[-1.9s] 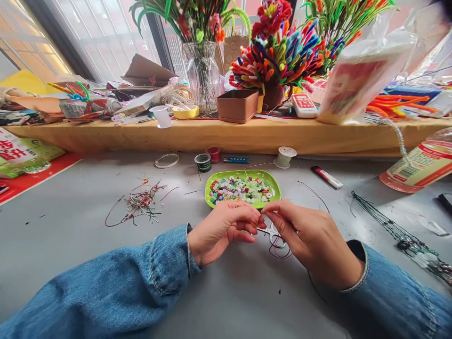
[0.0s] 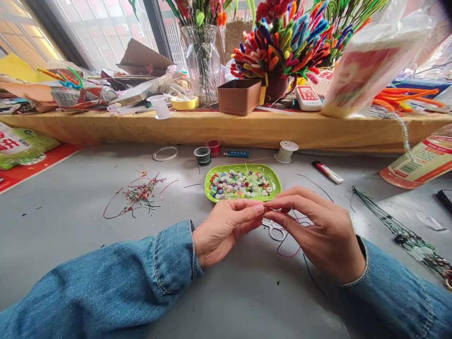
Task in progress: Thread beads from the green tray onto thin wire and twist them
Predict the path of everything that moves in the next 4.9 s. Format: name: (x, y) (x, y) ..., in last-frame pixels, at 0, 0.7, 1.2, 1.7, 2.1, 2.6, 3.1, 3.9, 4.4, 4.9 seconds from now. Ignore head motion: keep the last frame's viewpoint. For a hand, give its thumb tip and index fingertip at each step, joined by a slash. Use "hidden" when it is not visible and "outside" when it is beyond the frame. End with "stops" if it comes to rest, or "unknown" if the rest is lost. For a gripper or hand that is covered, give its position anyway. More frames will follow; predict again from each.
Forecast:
thin red wire with beads: (266, 209) (266, 211) (265, 203) (265, 209) (263, 209) (261, 209) (259, 208) (261, 213) (262, 216) (260, 221)
left hand: (266, 208)/(271, 208) (264, 209)/(266, 207) (266, 207)/(264, 200) (264, 204)/(262, 206) (262, 205)/(259, 205) (261, 203)/(261, 206) (260, 201)/(260, 204) (262, 206)/(261, 205) (263, 211)/(265, 211) (261, 217)/(266, 219)
right hand: (273, 212)/(266, 206) (272, 216)/(271, 211) (275, 211)/(267, 208) (273, 215)/(264, 218) (271, 216)/(265, 216) (272, 216)/(266, 215) (273, 216)/(269, 209) (274, 219)/(269, 217) (275, 220)/(269, 229) (280, 196)/(283, 208)

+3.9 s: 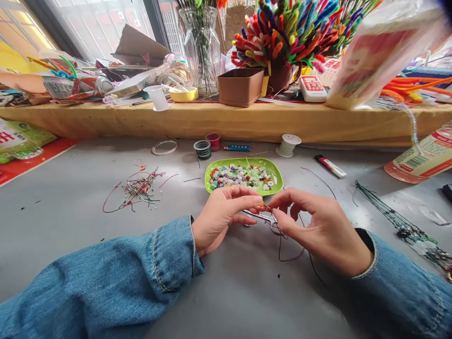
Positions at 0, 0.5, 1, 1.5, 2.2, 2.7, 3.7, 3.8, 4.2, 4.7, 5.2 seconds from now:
left hand: (264, 199)/(262, 199) (265, 205)/(267, 204) (262, 211)/(267, 213) (270, 210)/(266, 211) (263, 199)/(262, 202) (260, 192)/(262, 195) (258, 186)/(261, 188) (258, 186)/(266, 188) (265, 204)/(260, 195) (270, 212)/(268, 203) (258, 214)/(255, 204)
right hand: (275, 213)/(270, 211) (277, 214)/(271, 223) (282, 190)/(286, 202) (300, 184)/(301, 184) (267, 210)/(262, 217) (265, 213)/(258, 218) (267, 217)/(259, 218) (270, 213)/(261, 214) (266, 214)/(259, 214) (271, 204)/(266, 220) (308, 175)/(316, 187)

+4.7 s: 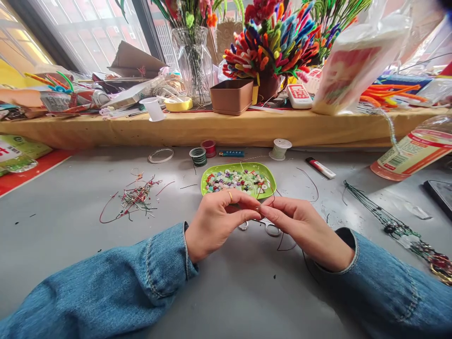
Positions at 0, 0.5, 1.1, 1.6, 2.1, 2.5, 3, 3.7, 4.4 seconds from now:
thin red wire with beads: (259, 209) (250, 211) (247, 208) (246, 205) (248, 207) (248, 210) (248, 209) (247, 219) (246, 224)
left hand: (262, 214)/(260, 206) (252, 217)/(249, 208) (247, 214)/(243, 210) (246, 211)/(240, 204) (248, 212)/(243, 206) (249, 215)/(246, 208) (250, 216)/(246, 207) (247, 217)/(248, 219) (247, 228)/(243, 226)
right hand: (263, 207)/(259, 223) (297, 178)/(305, 188) (298, 170)/(295, 164) (257, 209)/(249, 204) (260, 212)/(250, 210) (257, 213)/(250, 214) (258, 208)/(249, 204) (258, 218)/(250, 215) (262, 223)/(252, 228)

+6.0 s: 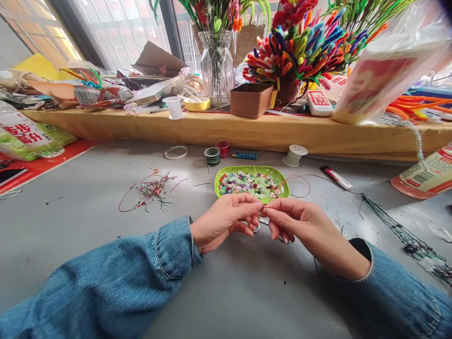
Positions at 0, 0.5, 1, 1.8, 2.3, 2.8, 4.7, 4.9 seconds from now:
thin red wire with beads: (261, 209) (259, 207) (257, 210) (254, 208) (262, 211) (260, 208) (252, 190) (253, 190)
left hand: (263, 204)/(265, 212) (258, 194)/(261, 209) (254, 193)/(257, 218) (253, 190)/(244, 212) (265, 204)/(259, 215) (262, 200)/(260, 206) (252, 187)/(252, 189) (254, 188)/(255, 190)
right hand: (268, 210)/(264, 222) (267, 209)/(264, 226) (267, 212)/(268, 232) (267, 223)/(261, 220) (270, 212)/(268, 219) (275, 210)/(265, 209) (429, 127)/(381, 123) (280, 188)/(274, 186)

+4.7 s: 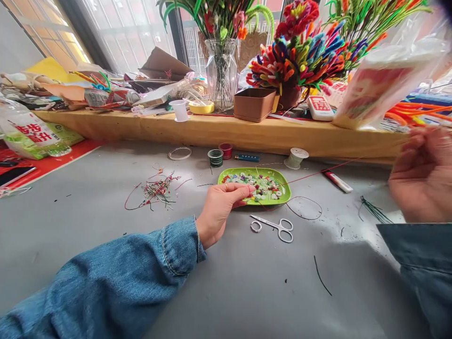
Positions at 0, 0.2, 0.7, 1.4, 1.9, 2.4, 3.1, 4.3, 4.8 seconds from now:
thin red wire with beads: (254, 191) (256, 191) (260, 196) (245, 193) (244, 188) (244, 186) (244, 189) (254, 193) (255, 194)
left hand: (255, 188)/(254, 190) (257, 189)/(258, 191) (262, 194)/(263, 195) (248, 183)/(249, 184) (245, 180)/(245, 180) (242, 180)/(242, 180) (245, 182)/(244, 182) (251, 188)/(250, 190) (255, 192)/(253, 191)
right hand: (423, 134)/(377, 129) (282, 189)/(276, 187) (261, 200)/(258, 203) (259, 215)/(256, 210) (259, 214)/(254, 219) (273, 195)/(269, 205) (252, 219)/(246, 222) (264, 203)/(265, 208) (262, 201)/(262, 209)

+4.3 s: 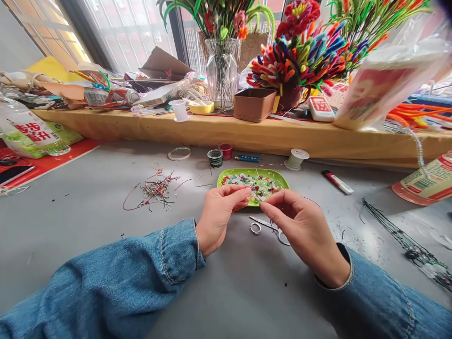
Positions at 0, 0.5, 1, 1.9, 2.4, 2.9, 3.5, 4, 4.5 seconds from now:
thin red wire with beads: (254, 194) (255, 195) (263, 197) (265, 203) (265, 205) (264, 207) (268, 205) stops
left hand: (250, 189)/(250, 191) (255, 193)/(253, 192) (265, 204)/(269, 205) (264, 203)/(265, 205) (264, 205)/(265, 206) (266, 209)/(268, 211) (270, 210)/(273, 210) (266, 203)/(269, 201) (267, 209)/(271, 201)
right hand: (264, 205)/(265, 209) (262, 202)/(262, 210) (267, 197)/(261, 198) (278, 198)/(271, 199) (274, 201)/(257, 186) (273, 205)/(261, 203) (268, 201)/(266, 207) (275, 198)/(268, 192) (274, 202)/(269, 202)

